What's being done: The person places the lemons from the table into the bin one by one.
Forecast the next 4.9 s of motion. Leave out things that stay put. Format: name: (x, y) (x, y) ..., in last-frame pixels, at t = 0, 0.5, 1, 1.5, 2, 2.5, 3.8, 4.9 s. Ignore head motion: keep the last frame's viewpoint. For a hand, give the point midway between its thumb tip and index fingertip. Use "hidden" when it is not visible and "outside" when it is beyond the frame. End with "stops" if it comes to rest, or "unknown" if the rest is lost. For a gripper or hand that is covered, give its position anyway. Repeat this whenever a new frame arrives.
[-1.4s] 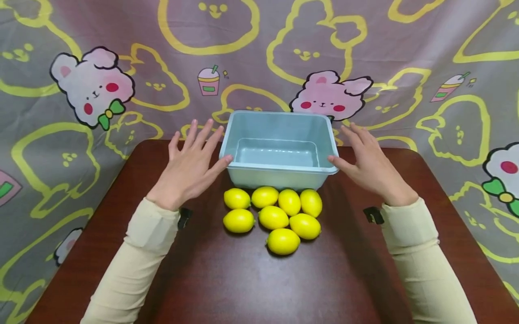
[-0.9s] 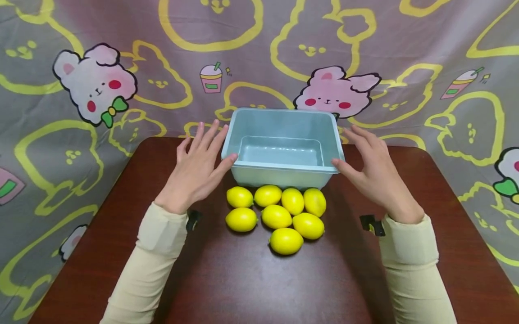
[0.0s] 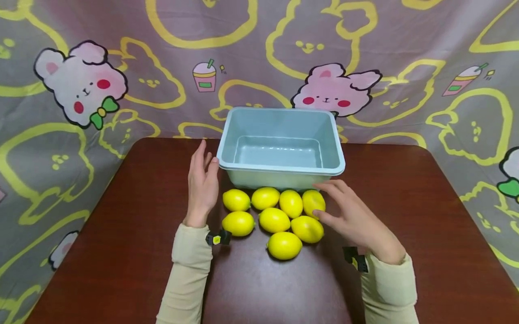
yellow lemon: (307, 229) (307, 229) (304, 228) (304, 230) (305, 231) (305, 231) (303, 228) (304, 206)
left hand: (210, 148) (217, 151) (222, 152) stops
right hand: (314, 201) (296, 223) (298, 229) (300, 233) (303, 235) (302, 236) (297, 231) (295, 208)

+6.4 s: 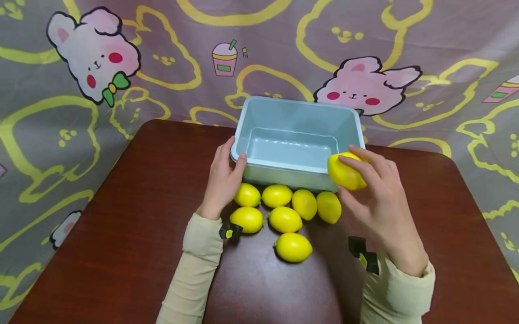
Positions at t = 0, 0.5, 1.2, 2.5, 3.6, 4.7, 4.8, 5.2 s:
yellow lemon: (347, 171) (349, 159) (346, 152) (313, 157) stops
right hand: (342, 176) (345, 165) (340, 155) (339, 155) (351, 166) (321, 205) stops

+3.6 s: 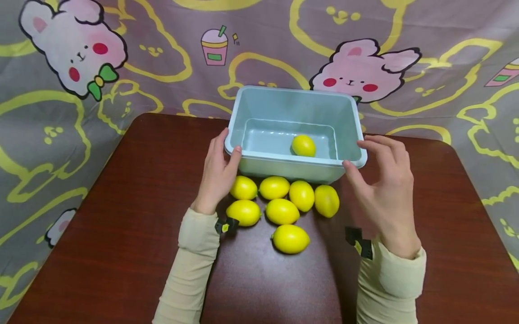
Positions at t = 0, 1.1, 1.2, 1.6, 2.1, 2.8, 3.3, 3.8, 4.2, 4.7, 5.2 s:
yellow lemon: (326, 201) (327, 198) (327, 198) (326, 198) (327, 202) (327, 202) (327, 201) (327, 197) (325, 196) (324, 192) (341, 172)
right hand: (352, 154) (321, 197) (320, 198) (320, 198) (317, 205) (319, 206) (321, 203) (319, 201) (315, 198) (313, 194) (332, 168)

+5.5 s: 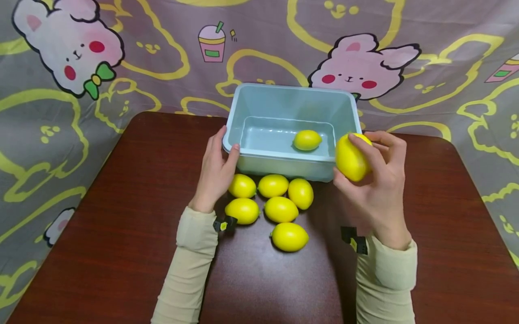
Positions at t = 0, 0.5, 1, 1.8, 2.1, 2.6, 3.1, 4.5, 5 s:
yellow lemon: (354, 157) (356, 145) (350, 142) (343, 140) (342, 140) (298, 150) stops
right hand: (343, 156) (351, 146) (349, 143) (344, 143) (344, 143) (345, 143) (342, 145) (302, 187) (295, 188)

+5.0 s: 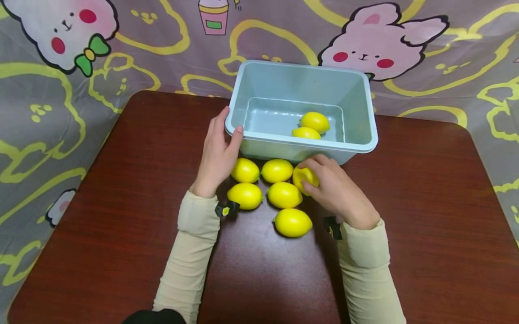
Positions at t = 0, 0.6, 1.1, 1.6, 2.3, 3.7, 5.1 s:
yellow lemon: (306, 179) (304, 178) (303, 178) (311, 186) (311, 185) (311, 181) (310, 167)
right hand: (301, 176) (298, 176) (300, 179) (310, 186) (309, 188) (306, 184) (307, 166)

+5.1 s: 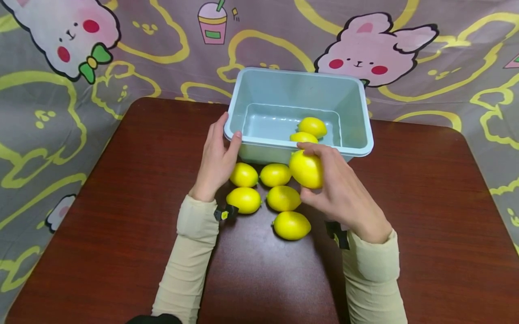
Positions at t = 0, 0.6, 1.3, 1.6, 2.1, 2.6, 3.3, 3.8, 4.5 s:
yellow lemon: (307, 169) (316, 158) (340, 133) (345, 129) (347, 128) (348, 129) (301, 142) hidden hidden
right hand: (304, 169) (313, 160) (339, 133) (344, 129) (350, 128) (350, 129) (351, 132) (343, 134) (286, 178)

